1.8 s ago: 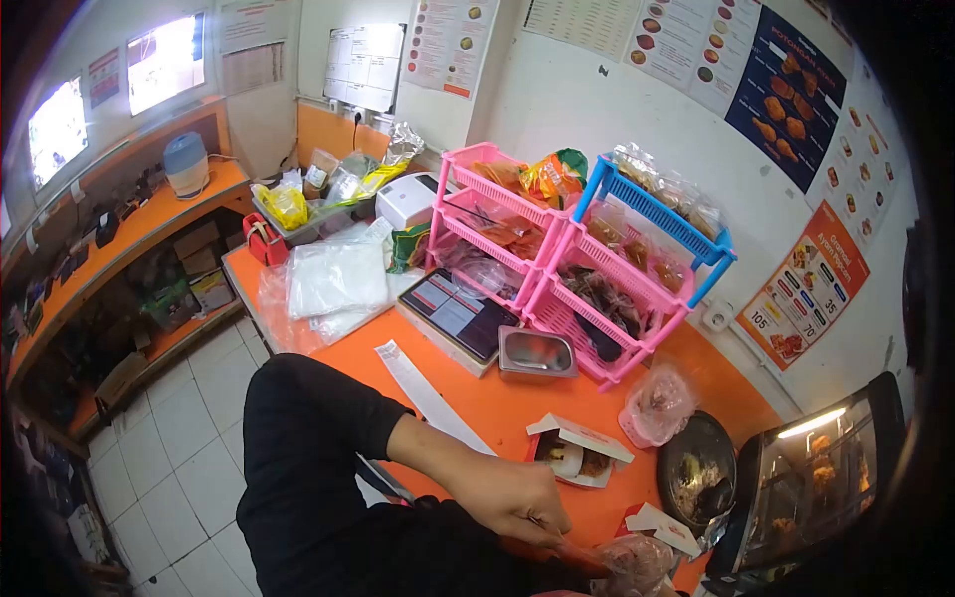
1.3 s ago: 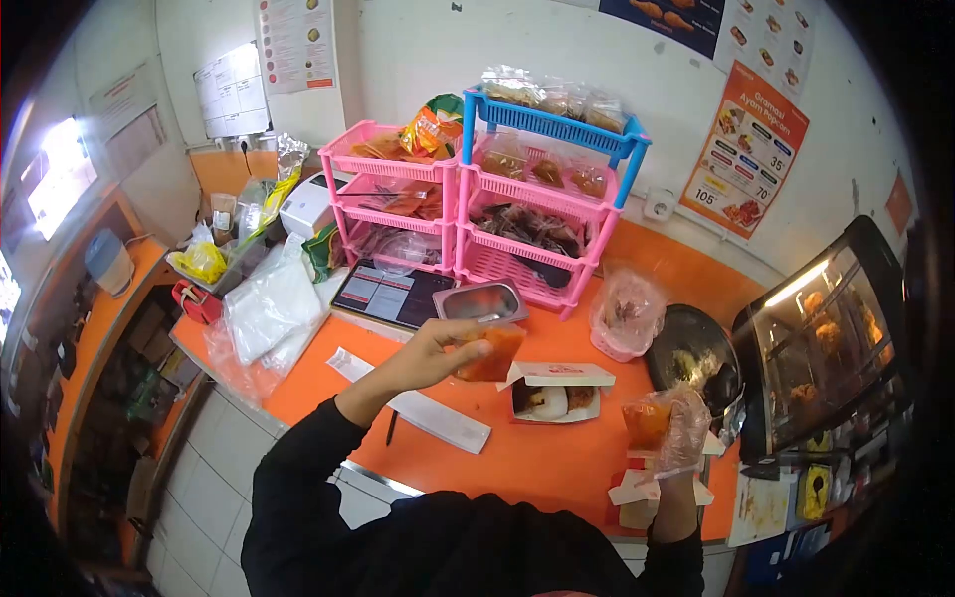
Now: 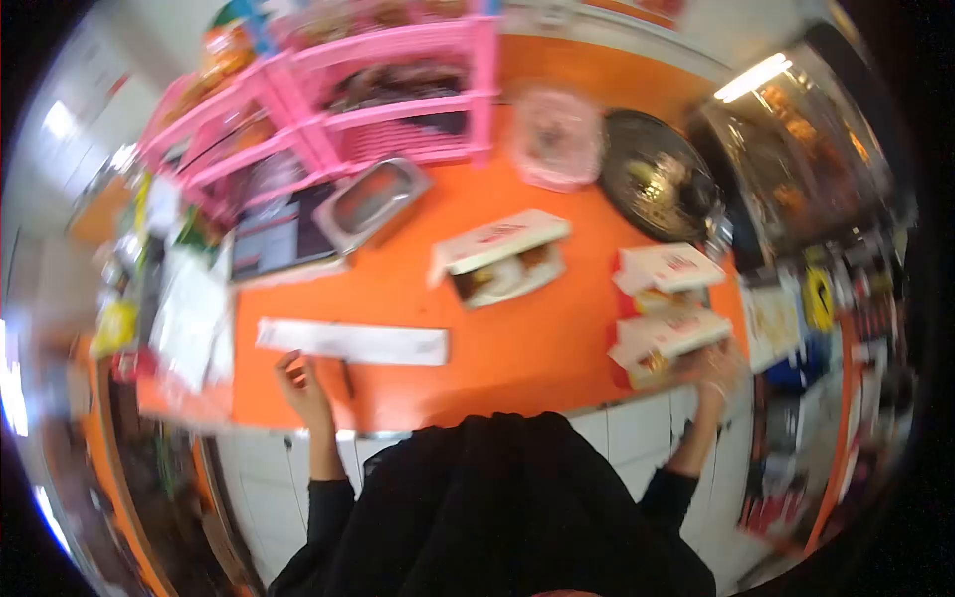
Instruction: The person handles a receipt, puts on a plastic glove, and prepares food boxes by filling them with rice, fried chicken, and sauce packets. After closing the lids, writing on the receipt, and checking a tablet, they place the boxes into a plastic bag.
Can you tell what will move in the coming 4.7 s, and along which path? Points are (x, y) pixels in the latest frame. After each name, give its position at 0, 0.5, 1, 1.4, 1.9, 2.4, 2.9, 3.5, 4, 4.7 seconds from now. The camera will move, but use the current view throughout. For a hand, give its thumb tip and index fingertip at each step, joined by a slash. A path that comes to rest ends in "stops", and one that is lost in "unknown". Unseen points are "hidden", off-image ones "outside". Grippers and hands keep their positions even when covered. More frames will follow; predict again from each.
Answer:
black pen: (346, 378) (346, 378) (346, 378) (346, 378) (346, 378) (346, 378) (346, 378) (328, 289) (344, 295) (355, 299)
left hand: (308, 358)/(296, 353) (340, 396)/(332, 402) (328, 408)/(301, 408) (534, 345)/(501, 316) (671, 323)/(661, 304) (479, 377)/(445, 345) (447, 404)/(446, 385) (371, 381)/(337, 357) stops
right hand: (709, 342)/(719, 338) (448, 318)/(448, 300) (502, 272)/(516, 239) (523, 310)/(555, 255) (676, 343)/(678, 312) (755, 221)/(751, 221) (319, 391)/(298, 399) (293, 305)/(294, 310) (299, 313)/(316, 321) (310, 313)/(329, 317)

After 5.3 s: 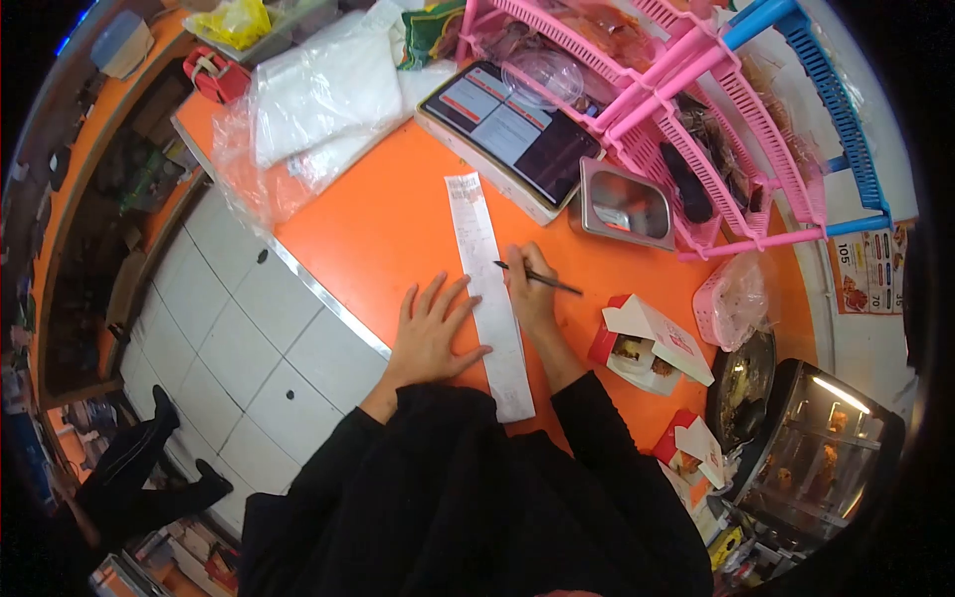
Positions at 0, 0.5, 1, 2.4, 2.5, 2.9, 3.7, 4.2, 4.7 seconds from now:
black pen: (539, 278) (549, 275) (515, 230) (568, 322) (564, 327) (558, 332) (470, 155) (516, 217) (557, 281)
right hand: (506, 248)/(513, 269) (528, 241)/(525, 258) (520, 209)/(518, 185) (562, 289)/(541, 295) (558, 295)/(539, 299) (553, 301)/(535, 307) (490, 151)/(476, 116) (509, 151)/(499, 122) (543, 253)/(533, 271)

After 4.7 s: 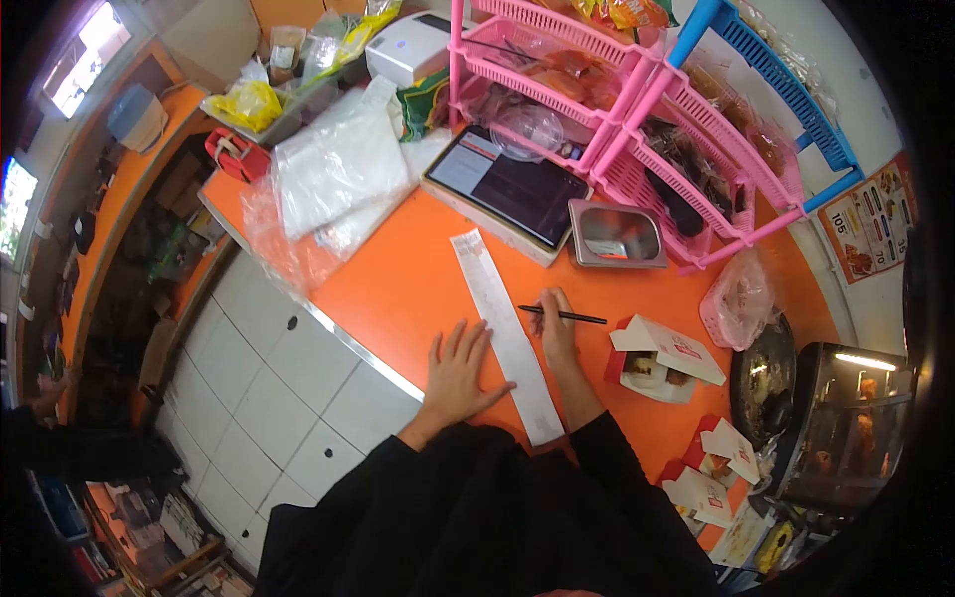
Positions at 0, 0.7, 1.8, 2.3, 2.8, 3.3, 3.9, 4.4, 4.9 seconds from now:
black pen: (563, 313) (532, 314) (549, 330) (545, 329) (543, 331) (557, 336) (545, 339) (554, 353) (554, 358)
right hand: (546, 290)/(540, 308) (493, 308)/(507, 320) (512, 319)/(524, 333) (510, 316)/(520, 329) (510, 316)/(520, 330) (523, 318)/(530, 333) (510, 323)/(522, 338) (519, 341)/(530, 355) (526, 346)/(530, 355)

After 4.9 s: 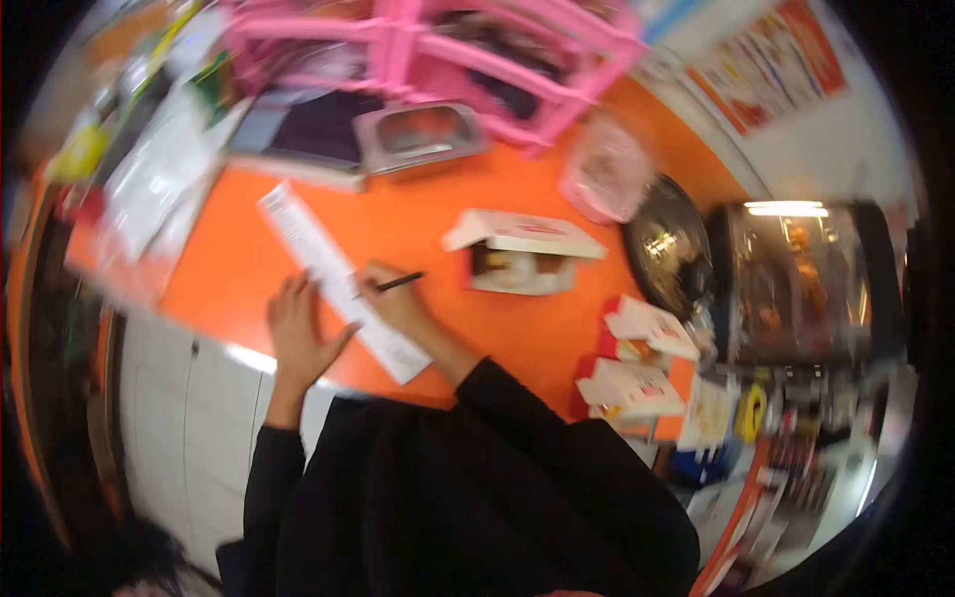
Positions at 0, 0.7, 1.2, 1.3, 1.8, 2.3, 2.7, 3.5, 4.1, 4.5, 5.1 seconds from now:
black pen: (392, 284) (397, 293) (399, 310) (399, 308) (377, 305) stops
red and white food box with chicken and sauce: (627, 393) (627, 393) (627, 393) (627, 393) (627, 393) (627, 393) (652, 406) (676, 418) (683, 425) (693, 426) (731, 468)
left hand: (353, 327)/(314, 283) (354, 327)/(314, 283) (340, 321)/(311, 286) (340, 322)/(311, 286) (341, 323)/(312, 286) (584, 426)/(589, 374) (630, 384)/(634, 374) (636, 410)/(623, 377) (588, 426)/(603, 399) (581, 435)/(596, 409) (621, 330)/(604, 330)
right hand: (356, 281)/(365, 288) (358, 291)/(374, 297) (354, 314)/(373, 318) (354, 318)/(373, 320) (384, 288)/(379, 269) (700, 393)/(713, 375) (679, 392)/(681, 377) (671, 402)/(669, 381) (632, 437)/(645, 415) (621, 431)/(631, 419) (656, 347)/(656, 343)

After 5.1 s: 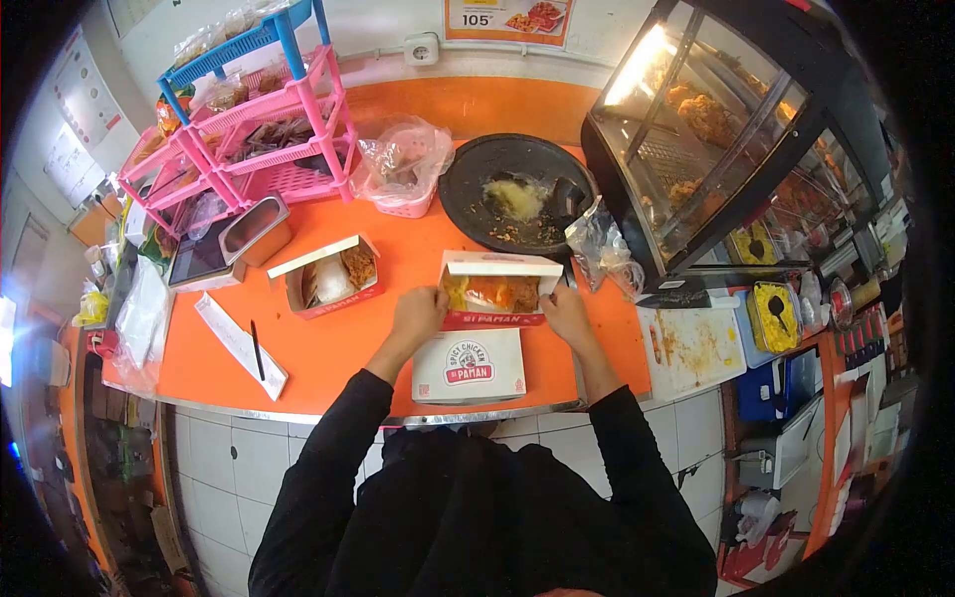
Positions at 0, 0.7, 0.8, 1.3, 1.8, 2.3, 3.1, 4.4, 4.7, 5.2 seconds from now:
red and white food box with rice and chicken: (328, 278) (328, 278) (328, 278) (328, 278) (328, 278) (328, 278) (327, 269) (279, 321) stops
red and white food box with chicken and sauce: (495, 291) (460, 347) (461, 345) (462, 355) (463, 355) (402, 347) (367, 357) stops
left hand: (446, 296)/(437, 305) (401, 352)/(393, 315) (401, 354)/(405, 317) (405, 355)/(403, 323) (423, 413)/(422, 375) (379, 402)/(357, 374) (289, 286)/(288, 302) (228, 335)/(239, 313) (224, 347)/(235, 322) (234, 358)/(235, 328)
right hand: (540, 297)/(544, 294) (531, 346)/(545, 309) (529, 331)/(537, 289) (528, 334)/(510, 311) (522, 393)/(517, 345) (454, 394)/(464, 339) (370, 262)/(376, 265) (317, 300)/(326, 275) (319, 314)/(325, 290) (321, 310)/(328, 286)

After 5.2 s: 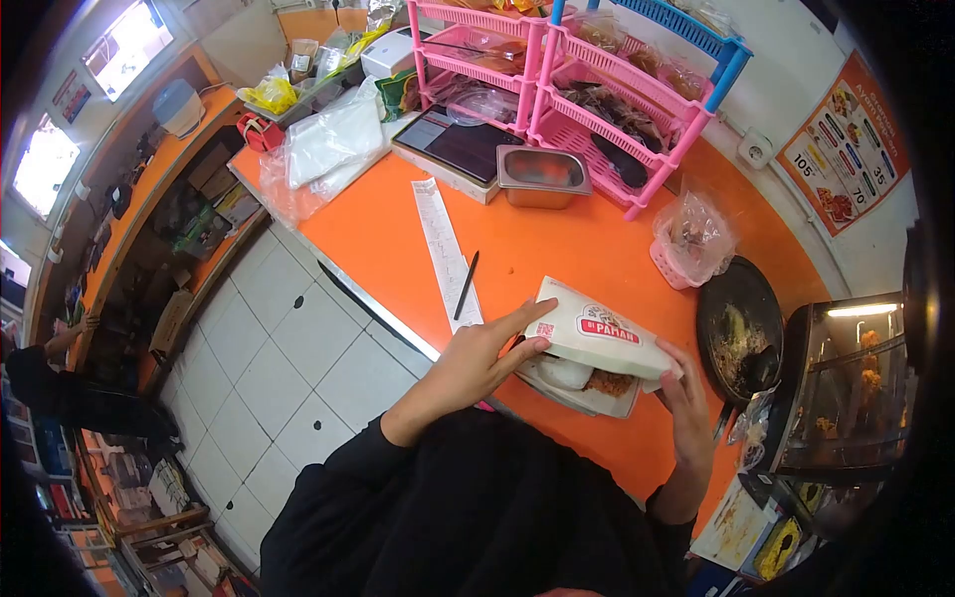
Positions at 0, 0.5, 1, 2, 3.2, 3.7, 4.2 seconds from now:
clear plastic bag: hidden hidden hidden hidden (246, 58) (226, 170) (224, 201)
pack of white plastic bags: (330, 143) (330, 143) (330, 143) (331, 150) (306, 152) (296, 150) (296, 150)
left hand: (545, 344)/(550, 304) (515, 379)/(528, 349) (466, 352)/(478, 328) (182, 314)/(190, 310) (300, 126)/(267, 112) (208, 161)/(235, 145) (168, 180)/(193, 168)
right hand: (663, 374)/(662, 344) (624, 412)/(623, 388) (626, 464)/(629, 440) (345, 146)/(349, 130) (255, 3)/(265, 17) (221, 189)/(223, 181) (284, 176)/(284, 168)

